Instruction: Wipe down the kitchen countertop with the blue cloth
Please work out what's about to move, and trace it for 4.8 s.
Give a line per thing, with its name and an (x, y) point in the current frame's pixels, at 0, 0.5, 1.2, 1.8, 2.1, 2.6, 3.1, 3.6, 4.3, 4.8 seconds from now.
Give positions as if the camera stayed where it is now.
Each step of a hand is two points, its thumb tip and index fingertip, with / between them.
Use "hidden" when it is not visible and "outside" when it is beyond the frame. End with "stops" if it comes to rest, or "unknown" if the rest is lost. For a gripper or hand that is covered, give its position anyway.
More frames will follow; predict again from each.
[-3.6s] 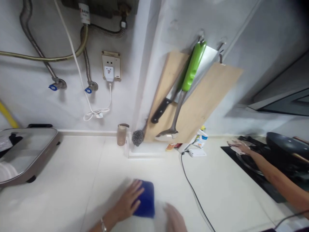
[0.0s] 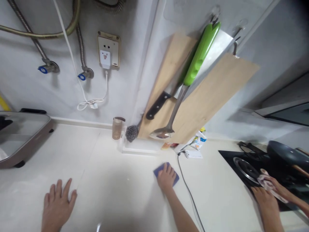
blue cloth: (166, 175) (130, 167) (120, 179) (123, 179) (115, 172) (89, 211) (88, 210) (90, 207) (129, 218) (82, 218)
left hand: (73, 193)/(69, 180) (73, 192)/(69, 180) (71, 193)/(68, 182) (68, 198)/(71, 188) (71, 196)/(85, 188) (80, 210)/(85, 197) (69, 214)/(67, 198) (47, 200)/(43, 189) (46, 206)/(43, 194) outside/(16, 221)
right hand: (163, 171)/(166, 164) (124, 169)/(128, 158) (129, 173)/(130, 174) (131, 166)/(130, 160) (114, 172)/(111, 165) (103, 199)/(98, 192) (113, 184)/(110, 182) (105, 203)/(101, 191) (128, 230)/(114, 220) outside/(57, 227)

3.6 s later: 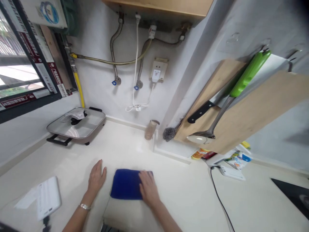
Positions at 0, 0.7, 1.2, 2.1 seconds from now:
blue cloth: (131, 184) (162, 205) (127, 190) (139, 141)
left hand: (105, 169)/(101, 162) (103, 174)/(100, 166) (92, 186)/(88, 177) (92, 187)/(87, 177)
right hand: (143, 185)/(139, 175) (160, 215)/(150, 202) (118, 202)/(111, 189) (133, 139)/(133, 133)

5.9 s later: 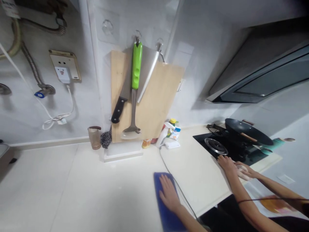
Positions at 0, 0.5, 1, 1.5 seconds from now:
blue cloth: (168, 201) (157, 169) (153, 180) (117, 204)
right hand: (161, 191)/(160, 178) (152, 163)/(152, 155) (146, 173)/(147, 163) (109, 198)/(109, 181)

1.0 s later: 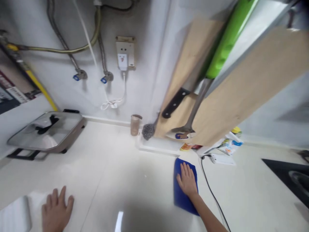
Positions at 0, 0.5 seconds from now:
blue cloth: (186, 186) (146, 190)
right hand: (178, 175)/(181, 165) (140, 181)/(141, 167)

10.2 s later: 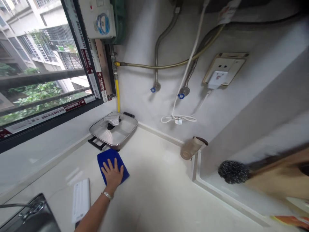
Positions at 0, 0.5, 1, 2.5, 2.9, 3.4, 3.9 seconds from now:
blue cloth: (113, 167) (154, 202) outside outside (221, 228) (175, 192) (167, 164)
left hand: (121, 167)/(115, 159) (160, 213)/(167, 198) outside (134, 182)/(131, 170) (135, 183)/(131, 171) stops

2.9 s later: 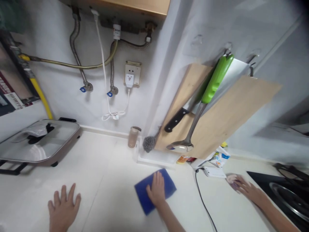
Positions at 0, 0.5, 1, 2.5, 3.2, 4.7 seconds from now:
blue cloth: (155, 190) (121, 182) (115, 161) (124, 188) (126, 165) outside
right hand: (148, 186)/(155, 175) (113, 185)/(116, 166) (110, 164)/(109, 151) (117, 198)/(116, 177) (118, 169)/(121, 155) outside/(192, 226)

